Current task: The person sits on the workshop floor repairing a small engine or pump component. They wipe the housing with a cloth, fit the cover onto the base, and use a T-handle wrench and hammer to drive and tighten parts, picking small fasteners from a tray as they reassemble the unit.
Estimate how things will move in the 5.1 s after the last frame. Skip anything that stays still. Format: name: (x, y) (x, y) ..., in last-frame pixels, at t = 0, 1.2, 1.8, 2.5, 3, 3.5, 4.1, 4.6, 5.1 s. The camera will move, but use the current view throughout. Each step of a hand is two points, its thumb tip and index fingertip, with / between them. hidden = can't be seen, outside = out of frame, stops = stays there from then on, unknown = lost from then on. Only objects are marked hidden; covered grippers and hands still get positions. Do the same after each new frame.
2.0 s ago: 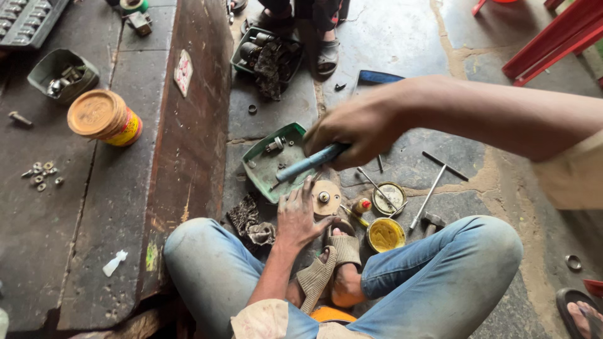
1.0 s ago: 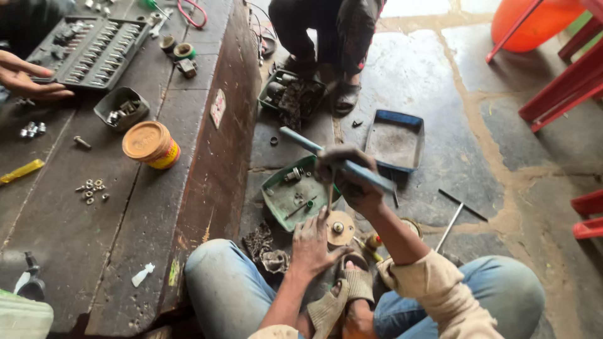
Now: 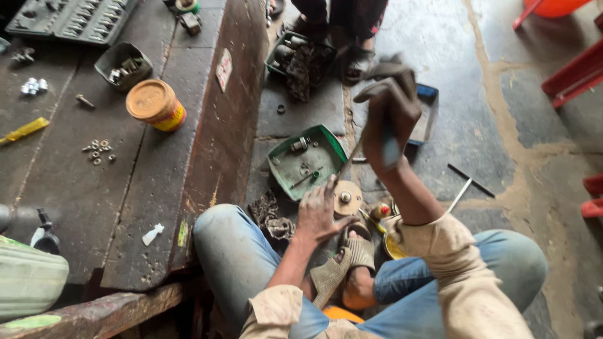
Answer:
blue-handled T-wrench: (369, 141) (415, 184) (394, 185) (426, 168) (477, 216) (451, 237) (470, 246) stops
left hand: (358, 222)/(329, 174) (360, 223)/(328, 174) (355, 219)/(329, 173) (357, 218)/(329, 176) (305, 194)/(305, 195) (310, 193)/(308, 193) (309, 191)/(311, 193) stops
right hand: (378, 91)/(370, 107) (502, 167)/(444, 173) (387, 198)/(392, 188) (439, 143)/(449, 156) (506, 162)/(506, 173) (448, 232)/(461, 222) (347, 272)/(346, 259) (507, 316)/(509, 325) (483, 284)/(493, 292)

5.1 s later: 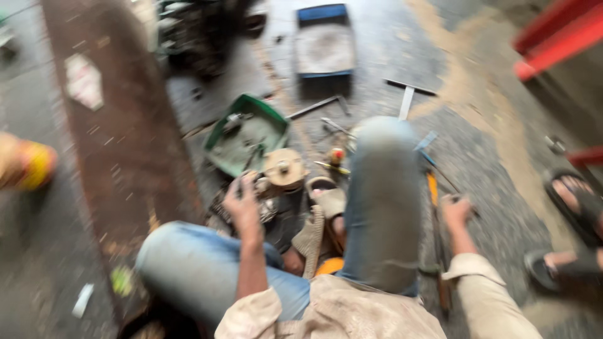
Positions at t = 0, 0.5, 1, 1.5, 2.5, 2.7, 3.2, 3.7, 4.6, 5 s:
left hand: (246, 178)/(250, 174) (253, 173)/(247, 173) (249, 166)/(245, 169) (243, 170)/(248, 172) (241, 168)/(249, 172) (241, 169)/(249, 172) (239, 170)/(245, 170) (241, 173)/(243, 169) (235, 174)/(240, 169) (235, 174)/(242, 167)
right hand: (444, 186)/(455, 189) (392, 61)/(393, 55) (288, 42)/(290, 43) outside outside outside outside (246, 117)/(240, 119) (262, 163)/(242, 164) (268, 163)/(238, 168)

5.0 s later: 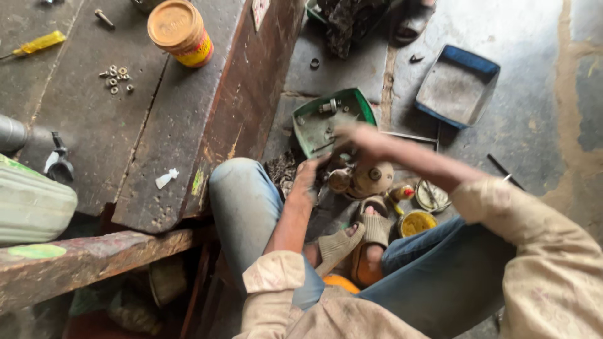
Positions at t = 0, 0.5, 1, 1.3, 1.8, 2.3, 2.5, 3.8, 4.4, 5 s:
right hand: (359, 162)/(331, 150) (355, 161)/(335, 151) (355, 149)/(334, 135) (349, 144)/(328, 129) (346, 154)/(330, 151) (364, 172)/(331, 154) (353, 158)/(327, 150) (354, 162)/(338, 152) (360, 159)/(340, 143) (357, 155)/(333, 148)

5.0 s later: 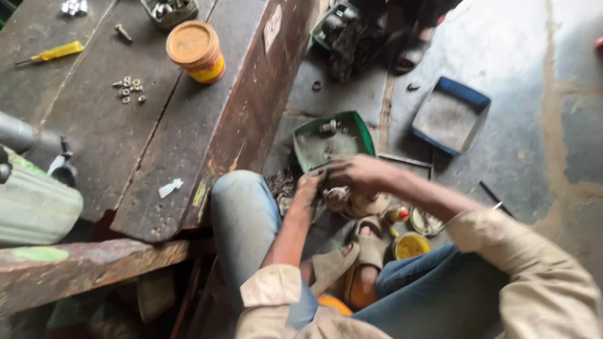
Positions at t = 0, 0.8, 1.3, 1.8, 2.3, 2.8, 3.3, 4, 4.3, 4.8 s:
right hand: (356, 176)/(333, 167) (358, 179)/(337, 171) (364, 148)/(355, 145) (350, 169)/(334, 167) (353, 175)/(334, 170) (350, 174)/(333, 170) (349, 174)/(331, 172) (350, 174)/(336, 169) (357, 175)/(334, 167) (357, 157)/(336, 153)

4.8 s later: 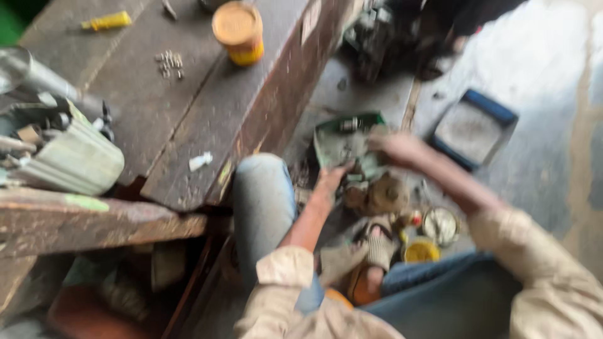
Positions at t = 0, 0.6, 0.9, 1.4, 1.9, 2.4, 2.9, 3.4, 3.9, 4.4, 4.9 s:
thin metal needle file: hidden (378, 154) (377, 166) (361, 168) (362, 161) (364, 165) (375, 150) (410, 130) (391, 141) (376, 151) (363, 159)
left hand: (354, 160)/(348, 151) (353, 176)/(356, 162) (359, 174)/(358, 165) (360, 161)/(362, 162) (362, 160)/(362, 165) (362, 159)/(363, 163) (366, 162)/(365, 165) (363, 163)/(362, 162) (360, 158)/(363, 163) stops
right hand: (380, 155)/(360, 148) (403, 150)/(397, 140) (399, 162)/(391, 153) (371, 166)/(361, 160) (381, 176)/(363, 163) (377, 170)/(363, 163) (389, 149)/(388, 145) (424, 133)/(416, 127) (373, 168)/(362, 164) (376, 164)/(365, 160) (377, 165)/(365, 160)

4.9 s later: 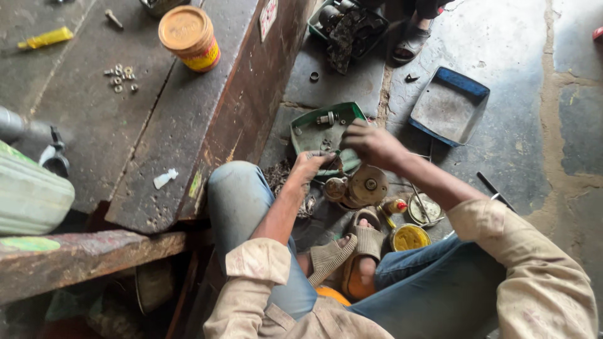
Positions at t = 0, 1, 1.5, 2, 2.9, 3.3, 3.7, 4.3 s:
right hand: (354, 157)/(341, 154) (357, 150)/(349, 146) (353, 157)/(335, 150) (358, 147)/(351, 141) (362, 154)/(348, 151) (350, 159)/(334, 160) (356, 155)/(340, 150) (356, 154)/(345, 148)

